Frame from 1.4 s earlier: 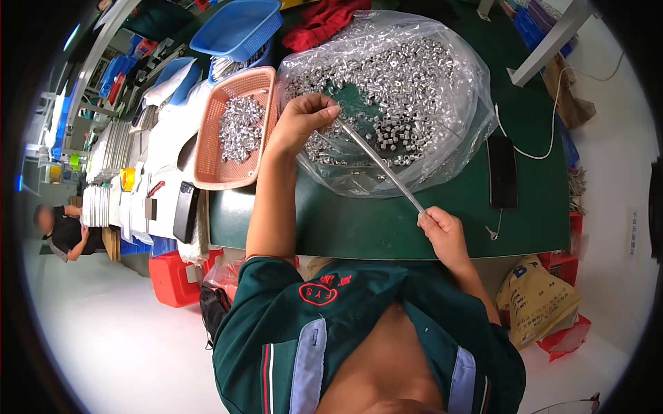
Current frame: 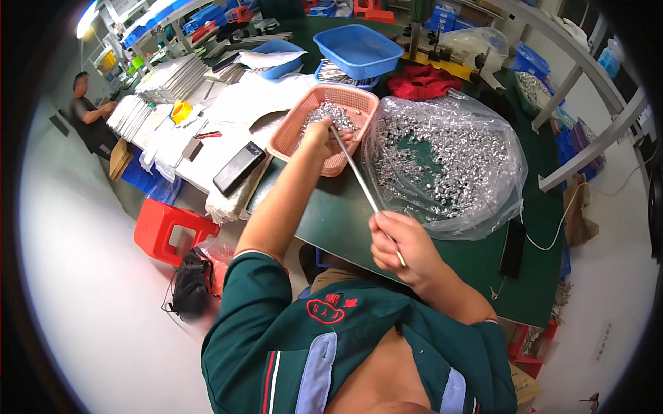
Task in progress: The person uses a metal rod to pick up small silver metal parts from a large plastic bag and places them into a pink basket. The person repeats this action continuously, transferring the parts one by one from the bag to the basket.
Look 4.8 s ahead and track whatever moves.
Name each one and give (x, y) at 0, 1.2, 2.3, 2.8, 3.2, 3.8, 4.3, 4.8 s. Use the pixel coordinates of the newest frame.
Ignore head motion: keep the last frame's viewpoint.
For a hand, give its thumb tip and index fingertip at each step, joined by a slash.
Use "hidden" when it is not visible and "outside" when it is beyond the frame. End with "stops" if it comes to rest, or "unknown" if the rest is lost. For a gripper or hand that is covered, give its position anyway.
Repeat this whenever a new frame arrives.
thin metal rod: (365, 190) (451, 202) (437, 202) (467, 184) (465, 186) (447, 188) (440, 193) (470, 184)
left hand: (327, 115)/(338, 126) (422, 158)/(424, 158) (423, 162)/(419, 149) (432, 181)/(439, 176) (436, 184)/(441, 177) (417, 143)/(422, 142) (417, 144)/(418, 144) (434, 173)/(438, 166)
right hand: (381, 212)/(378, 228) (459, 256)/(457, 263) (454, 251)/(453, 253) (472, 237)/(468, 243) (471, 237)/(466, 243) (465, 240)/(463, 244) (461, 241)/(463, 244) (474, 239)/(469, 243)

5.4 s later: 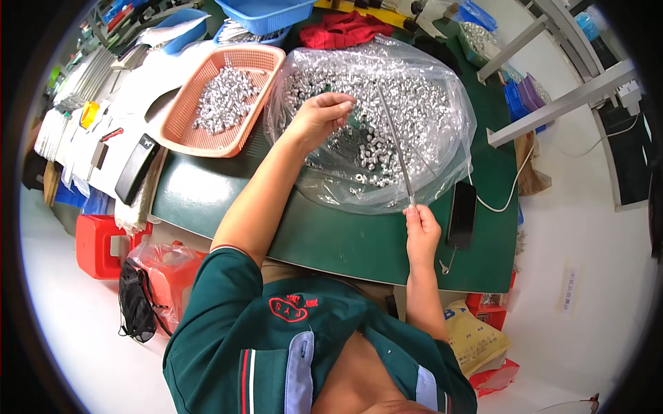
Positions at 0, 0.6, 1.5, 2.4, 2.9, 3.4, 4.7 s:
thin metal rod: (397, 146) (370, 155) (395, 145) (370, 162) (392, 145) (389, 147) (367, 154)
left hand: (348, 108)/(355, 105) (335, 101)/(341, 99) (361, 130)/(361, 122) (346, 116)/(345, 113) (358, 118)/(358, 110) (351, 129)/(351, 123) (332, 92)/(339, 98)

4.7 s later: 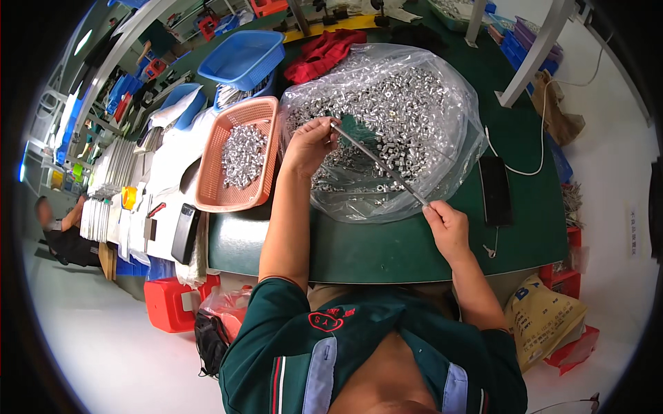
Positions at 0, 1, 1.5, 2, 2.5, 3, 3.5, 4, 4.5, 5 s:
thin metal rod: (380, 164) (397, 149) (384, 159) (378, 166) (380, 161) (383, 159) (398, 146) (398, 148) (399, 148) (382, 160)
left hand: (325, 120)/(335, 122) (363, 140)/(359, 135) (328, 118)/(338, 111) (329, 116)/(333, 115) (325, 115)/(330, 113) (338, 117)/(339, 116) (361, 131)/(361, 120) (370, 135)/(367, 126) (363, 128)/(363, 124) (317, 119)/(331, 116)

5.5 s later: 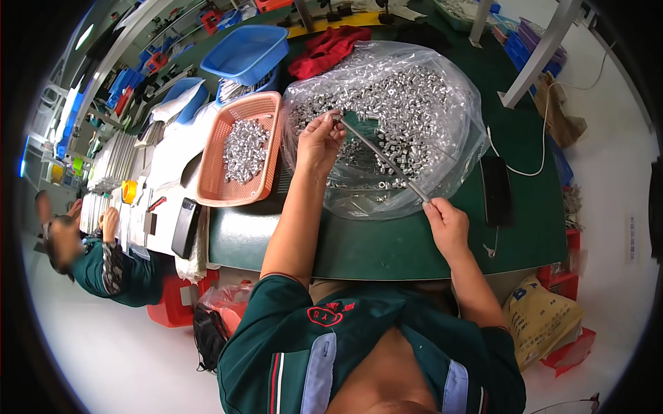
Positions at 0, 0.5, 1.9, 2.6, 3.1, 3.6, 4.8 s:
thin metal rod: (383, 157) (385, 158) (388, 154) (391, 150) (392, 148) (393, 149) (408, 141)
left hand: (327, 116)/(336, 112) (328, 117)/(338, 112) (364, 128)/(382, 141) outside outside outside (376, 162)/(380, 156)

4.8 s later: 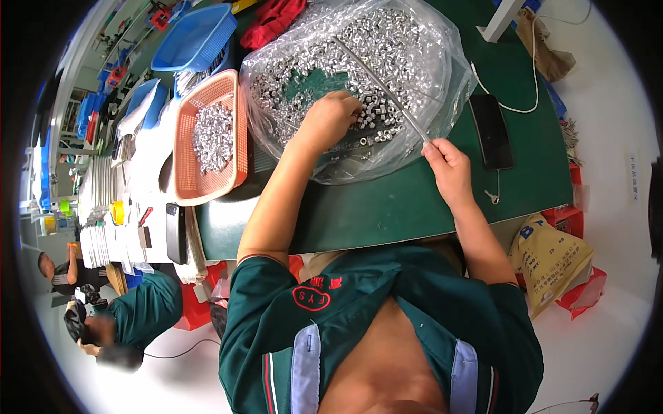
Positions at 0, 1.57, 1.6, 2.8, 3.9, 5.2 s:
thin metal rod: (384, 89) (361, 116) (361, 116) (361, 123) (371, 112) (360, 116)
left hand: (354, 117)/(356, 110) (295, 84)/(296, 77) (295, 84)/(295, 77) (301, 83)/(303, 95) (269, 86)/(280, 77) (328, 95)/(328, 95)
right hand: (425, 146)/(425, 152) (416, 156)/(421, 158) (416, 156)/(421, 159) (414, 158)/(422, 162) (422, 158)/(426, 161) (416, 158)/(421, 161)

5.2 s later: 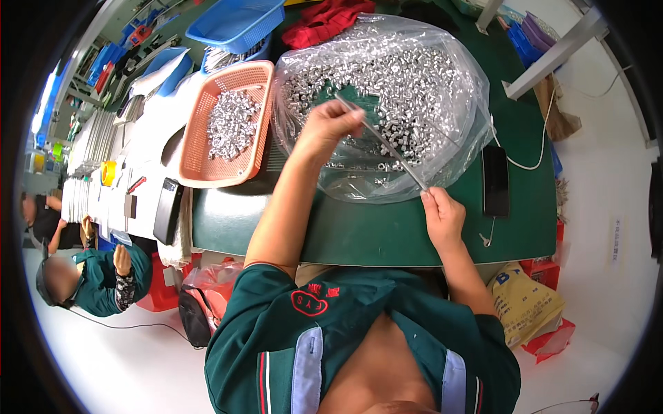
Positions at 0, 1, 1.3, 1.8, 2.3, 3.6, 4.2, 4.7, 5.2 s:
thin metal rod: (383, 142) (391, 137) (387, 140) (381, 146) (389, 136) (389, 138) (385, 143) (410, 127) (398, 133)
left hand: (361, 115)/(360, 114) (334, 106)/(339, 95) (323, 99)/(331, 94) (330, 99)/(332, 97) (326, 98)/(325, 101) (331, 94)/(338, 90) (356, 108)/(353, 106) (373, 110)/(373, 100) (339, 91)/(348, 85)

